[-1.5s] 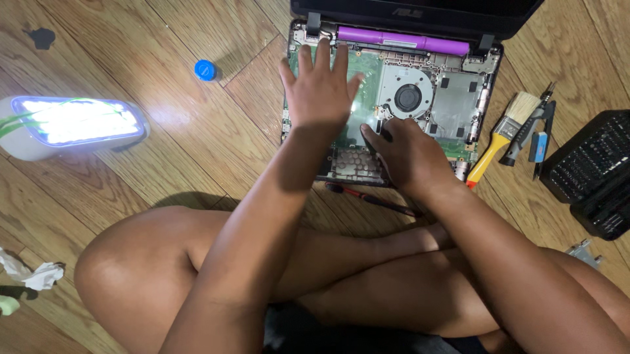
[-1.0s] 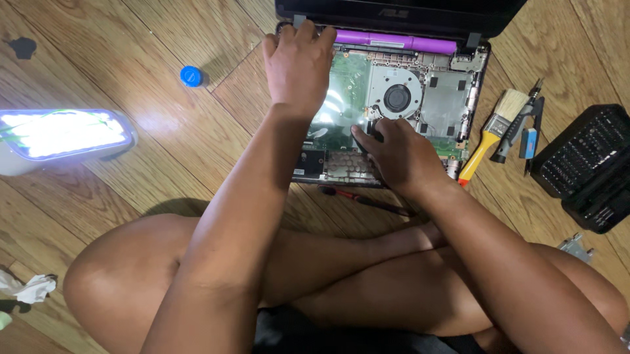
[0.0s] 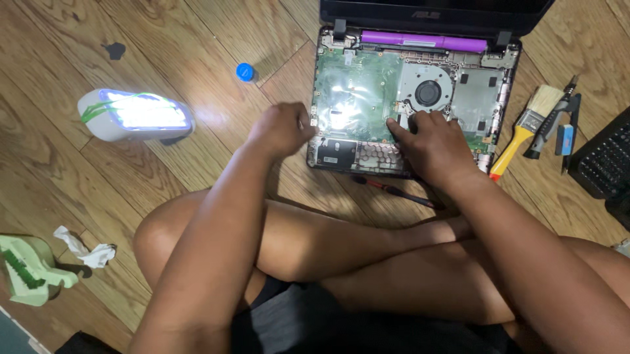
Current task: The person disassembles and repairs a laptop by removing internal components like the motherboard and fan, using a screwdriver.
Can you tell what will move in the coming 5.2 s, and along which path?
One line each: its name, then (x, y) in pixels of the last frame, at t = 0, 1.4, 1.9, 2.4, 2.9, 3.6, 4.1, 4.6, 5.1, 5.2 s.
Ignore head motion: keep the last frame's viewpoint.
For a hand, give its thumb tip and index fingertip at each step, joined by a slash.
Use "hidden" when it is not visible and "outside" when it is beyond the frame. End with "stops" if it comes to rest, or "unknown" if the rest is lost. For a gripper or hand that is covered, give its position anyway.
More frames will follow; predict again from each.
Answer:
left hand: (313, 130)/(301, 122) (373, 134)/(373, 129) (370, 134)/(368, 132) (375, 138)/(368, 130) (376, 138)/(368, 131) (374, 138)/(367, 128) (365, 132)/(365, 117) (317, 116)/(306, 121) (318, 126)/(309, 120) (317, 129)/(309, 123)
right hand: (406, 145)/(389, 124) (447, 171)/(450, 145) (443, 164)/(443, 158) (513, 144)/(514, 127) (478, 143)/(487, 128) (491, 139)/(501, 143) (484, 139)/(495, 141) (486, 142)/(493, 146) (490, 137)/(507, 133) (472, 150)/(489, 129)

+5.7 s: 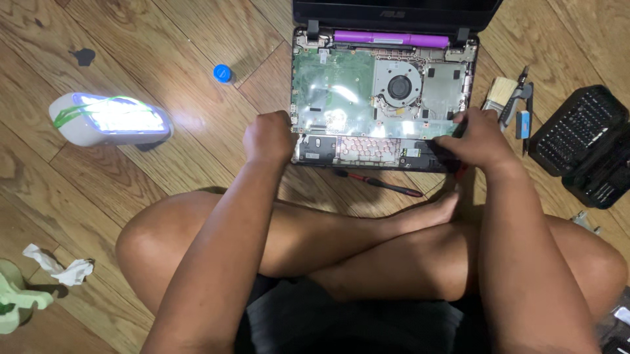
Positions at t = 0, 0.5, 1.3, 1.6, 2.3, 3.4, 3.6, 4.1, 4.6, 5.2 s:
left hand: (290, 132)/(286, 126) (293, 133)/(289, 129) (293, 136)/(287, 135) (288, 127)/(287, 126) (297, 115)/(285, 115) (356, 136)/(378, 116) (360, 136)/(377, 115) (379, 134)/(392, 121) (383, 131)/(390, 119) (386, 135)/(408, 123)
right hand: (440, 142)/(459, 121) (438, 145)/(464, 121) (438, 147)/(463, 123) (437, 146)/(464, 122) (435, 146)/(463, 121) (445, 137)/(464, 126) (449, 135)/(463, 127) (452, 134)/(470, 125) (475, 131)/(471, 119) (478, 130)/(477, 113)

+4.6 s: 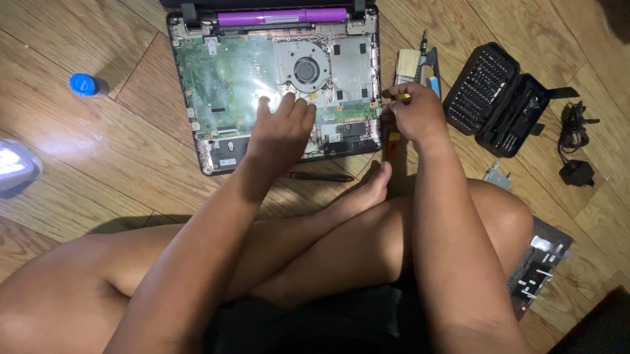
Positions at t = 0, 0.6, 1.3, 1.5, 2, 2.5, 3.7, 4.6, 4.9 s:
left hand: (301, 122)/(307, 107) (305, 125)/(325, 108) (316, 126)/(336, 110) (315, 127)/(337, 108) (317, 125)/(339, 110) (317, 127)/(335, 113) (313, 124)/(341, 105) (249, 119)/(241, 102) (289, 156)/(281, 137)
right hand: (394, 105)/(388, 93) (396, 103)/(393, 86) (396, 110)/(393, 90) (396, 110)/(392, 91) (358, 95)/(363, 86) (352, 84)/(356, 83) (381, 111)/(381, 114) (336, 114)/(353, 111) (337, 105)/(341, 114)

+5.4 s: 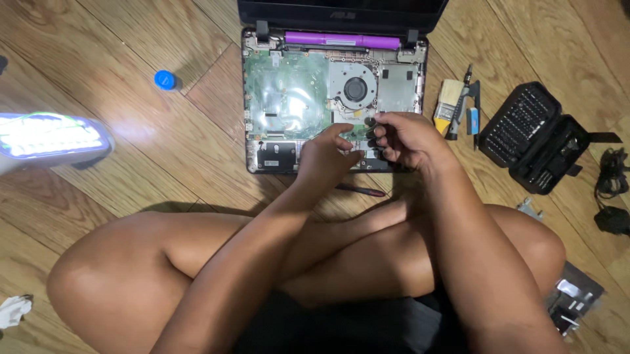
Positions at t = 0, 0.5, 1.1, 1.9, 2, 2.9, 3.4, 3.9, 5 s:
left hand: (359, 158)/(349, 130) (349, 127)/(349, 117) (338, 118)/(333, 112) (321, 121)/(320, 113) (320, 122)/(321, 114) (322, 119)/(323, 112) (324, 116)/(325, 112) (325, 115)/(326, 112) (327, 123)/(323, 110)
right hand: (379, 116)/(380, 122) (404, 99)/(410, 97) (340, 119)/(341, 114) (339, 115)/(342, 113) (339, 114)/(343, 115) (337, 114)/(340, 112) stops

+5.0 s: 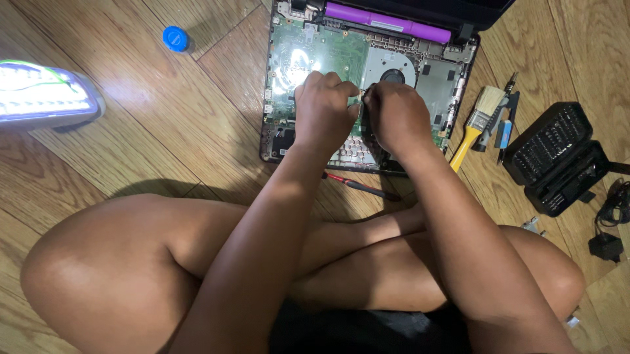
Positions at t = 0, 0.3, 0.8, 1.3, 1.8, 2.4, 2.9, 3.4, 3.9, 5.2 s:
black tweezers: (511, 126) (511, 126) (511, 126) (511, 126) (511, 126) (511, 126) (511, 126) (511, 126) (511, 126) (578, 83)
right hand: (369, 97)/(374, 97) (369, 99)/(371, 98) (368, 100)/(372, 95) (367, 99)/(369, 97) (367, 99)/(372, 97) (369, 100)/(371, 97) (378, 106)/(383, 100) (372, 103)/(376, 101) (398, 100)/(399, 95) (583, 85)/(598, 69)

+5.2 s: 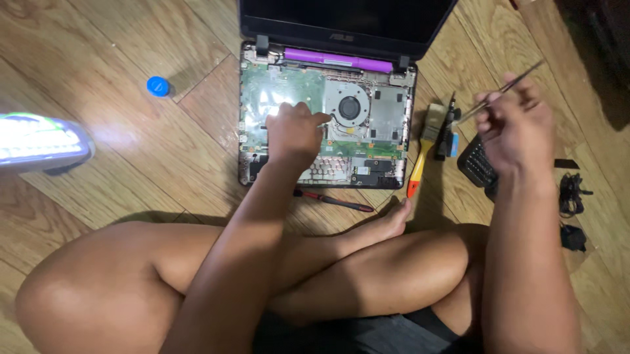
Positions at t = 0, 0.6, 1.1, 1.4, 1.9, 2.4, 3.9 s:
black tweezers: (499, 92) (366, 119) (359, 126) (356, 125) stops
right hand: (501, 94)/(509, 80) (357, 124)/(359, 114) (346, 131)/(352, 123) (344, 131)/(350, 121) (346, 130)/(351, 121) (344, 129)/(349, 121) (343, 127)/(344, 120)

